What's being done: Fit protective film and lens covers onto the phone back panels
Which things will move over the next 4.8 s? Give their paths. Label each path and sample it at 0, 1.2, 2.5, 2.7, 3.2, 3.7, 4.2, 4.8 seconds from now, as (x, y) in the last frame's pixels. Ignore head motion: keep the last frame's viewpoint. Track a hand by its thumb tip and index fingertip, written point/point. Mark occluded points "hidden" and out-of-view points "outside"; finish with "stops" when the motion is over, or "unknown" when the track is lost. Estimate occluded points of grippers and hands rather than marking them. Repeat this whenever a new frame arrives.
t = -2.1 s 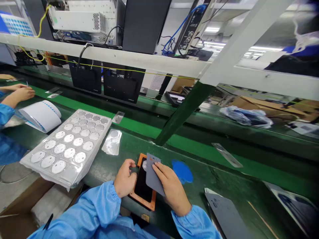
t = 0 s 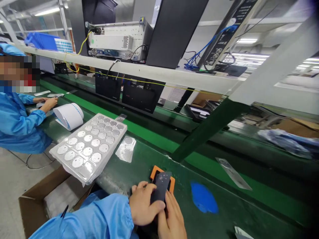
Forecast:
grey phone back panel: (160, 189) (126, 145) stops
grey phone back panel: (244, 234) (244, 234) (244, 234) outside outside (169, 202) (160, 199) (165, 206)
round white lens cover: (78, 162) (77, 160) (162, 179) stops
round blue protective film: hidden hidden hidden hidden (255, 216) (163, 191) (162, 194) (165, 198)
left hand: (161, 204)/(159, 189) (81, 162)/(78, 157) (144, 182)/(144, 182) (145, 182)/(144, 182) (159, 189)/(158, 184) (157, 204)/(160, 193) (155, 205)/(161, 194) (159, 210)/(164, 199)
right hand: (160, 206)/(160, 189) (139, 182)/(141, 174) (194, 207)/(194, 197) outside outside/(272, 237) (165, 202)/(161, 197) (166, 204)/(160, 199) (166, 207)/(164, 212)

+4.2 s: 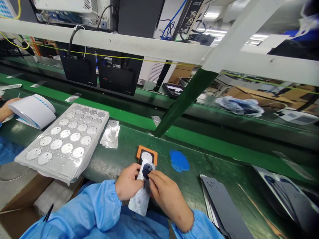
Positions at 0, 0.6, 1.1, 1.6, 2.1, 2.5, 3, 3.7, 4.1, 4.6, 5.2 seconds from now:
grey phone back panel: (142, 188) (145, 192) (143, 190) (166, 181) (147, 170) (146, 169) (146, 172) (147, 167) (116, 138) (110, 133) (110, 133)
round blue protective film: (148, 171) (150, 173) (179, 161) hidden hidden hidden hidden hidden hidden hidden hidden
left hand: (142, 182)/(147, 171) (146, 186)/(150, 174) (139, 180)/(142, 170) (152, 179)/(151, 166) (132, 167)/(134, 163) (131, 165)/(135, 161) (143, 173)/(145, 170) (150, 184)/(146, 170) (116, 139)/(116, 131) (57, 155)/(54, 152) unknown
right hand: (151, 179)/(146, 176) (152, 181)/(151, 186) (185, 169)/(180, 166) (164, 179)/(158, 165) (152, 171)/(143, 162) (150, 171)/(142, 162) (142, 146)/(139, 143) (152, 183)/(150, 172) (130, 170)/(130, 158) (126, 173)/(128, 166) (127, 171)/(128, 167)

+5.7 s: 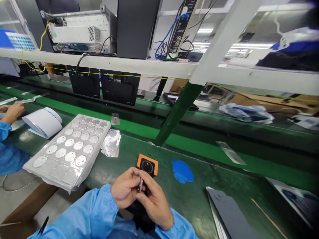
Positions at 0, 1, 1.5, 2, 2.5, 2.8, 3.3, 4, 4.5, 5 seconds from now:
grey phone back panel: (229, 215) (229, 215) (234, 217) (148, 195) (133, 193) (135, 194) (137, 197) (138, 200) (139, 200) (143, 198)
round white lens cover: (141, 185) (147, 165) stops
round blue protective film: hidden hidden hidden (153, 172) (146, 177) (147, 180) (148, 182) (150, 185) (150, 185) (151, 183)
left hand: (141, 175)/(140, 173) (138, 171)/(142, 166) (142, 171)/(145, 171) (153, 184)/(151, 174) (142, 190)/(146, 177) (143, 191)/(147, 179) (144, 193)/(149, 181) (144, 196)/(150, 184) (145, 196)/(150, 184) (148, 194)/(151, 184)
right hand: (136, 190)/(137, 169) (152, 175)/(147, 168) (229, 217)/(229, 217) (163, 188)/(163, 178) (148, 186)/(144, 185) (150, 188)/(146, 185) (151, 189)/(147, 190) (151, 193)/(148, 194) (152, 195)/(147, 192) (153, 197)/(150, 194)

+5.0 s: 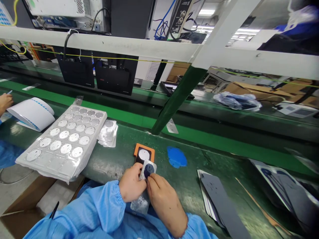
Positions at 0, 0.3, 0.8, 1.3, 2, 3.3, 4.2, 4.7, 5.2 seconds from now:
grey phone back panel: (143, 188) (144, 188) (142, 186) (158, 182) (146, 165) (143, 167) (122, 151) (125, 149) (121, 154)
round blue protective film: (149, 171) (149, 171) (173, 154) hidden hidden hidden hidden hidden hidden
left hand: (145, 181)/(148, 171) (145, 181)/(149, 170) (140, 176)/(142, 166) (152, 179)/(153, 167) (131, 166)/(133, 161) (140, 175)/(141, 168) (128, 154)/(123, 145) (128, 159)/(126, 145) (126, 168)/(120, 153)
right hand: (150, 183)/(147, 180) (149, 180)/(149, 185) (180, 155)/(178, 155) (157, 184)/(152, 170) (150, 166)/(142, 158) (144, 149)/(146, 144) (127, 163)/(126, 160) (135, 159)/(136, 154) unknown

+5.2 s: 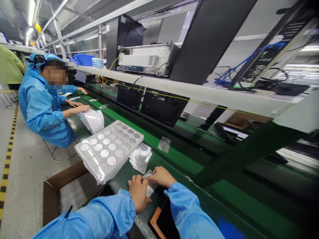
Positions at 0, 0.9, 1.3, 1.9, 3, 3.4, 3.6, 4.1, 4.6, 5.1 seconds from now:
grey phone back panel: (149, 184) (141, 154) stops
grey phone back panel: outside outside outside outside outside outside outside outside outside (207, 222)
round white lens cover: (84, 147) (84, 147) (85, 146) (84, 145) (189, 208) (178, 201) stops
left hand: (152, 203)/(149, 183) (88, 154)/(89, 151) (87, 149)/(86, 143) (90, 142)/(89, 139) (165, 195)/(165, 190) (159, 197)/(162, 197) (163, 199)/(168, 199) (175, 211)/(184, 210) (174, 206)/(179, 206) (187, 235)/(190, 223)

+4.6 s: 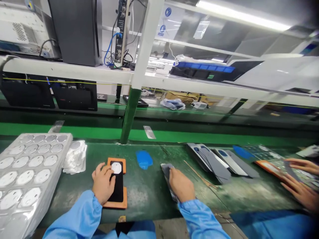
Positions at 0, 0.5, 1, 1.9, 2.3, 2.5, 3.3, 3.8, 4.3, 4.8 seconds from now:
grey phone back panel: (172, 181) (103, 198) (102, 201) (106, 202) (104, 204) (104, 204) (107, 175) (103, 177) stops
round blue protective film: hidden (119, 176) (119, 181) (121, 181) (145, 155) (142, 161) hidden hidden hidden hidden
left hand: (112, 176)/(115, 172) (121, 190)/(121, 179) (116, 195)/(120, 181) (118, 196)/(122, 181) (116, 194)/(117, 181) (114, 195)/(117, 181) (100, 187)/(104, 177) (102, 186)/(105, 180) (102, 185)/(105, 179) (103, 179)/(106, 173)
right hand: (172, 170)/(171, 170) (126, 179)/(127, 170) (120, 189)/(118, 190) (123, 191)/(123, 196) (146, 156)/(145, 157) (145, 163)/(142, 162) (124, 177)/(116, 169) (125, 182)/(115, 174) (124, 183)/(114, 176) (123, 181)/(114, 176)

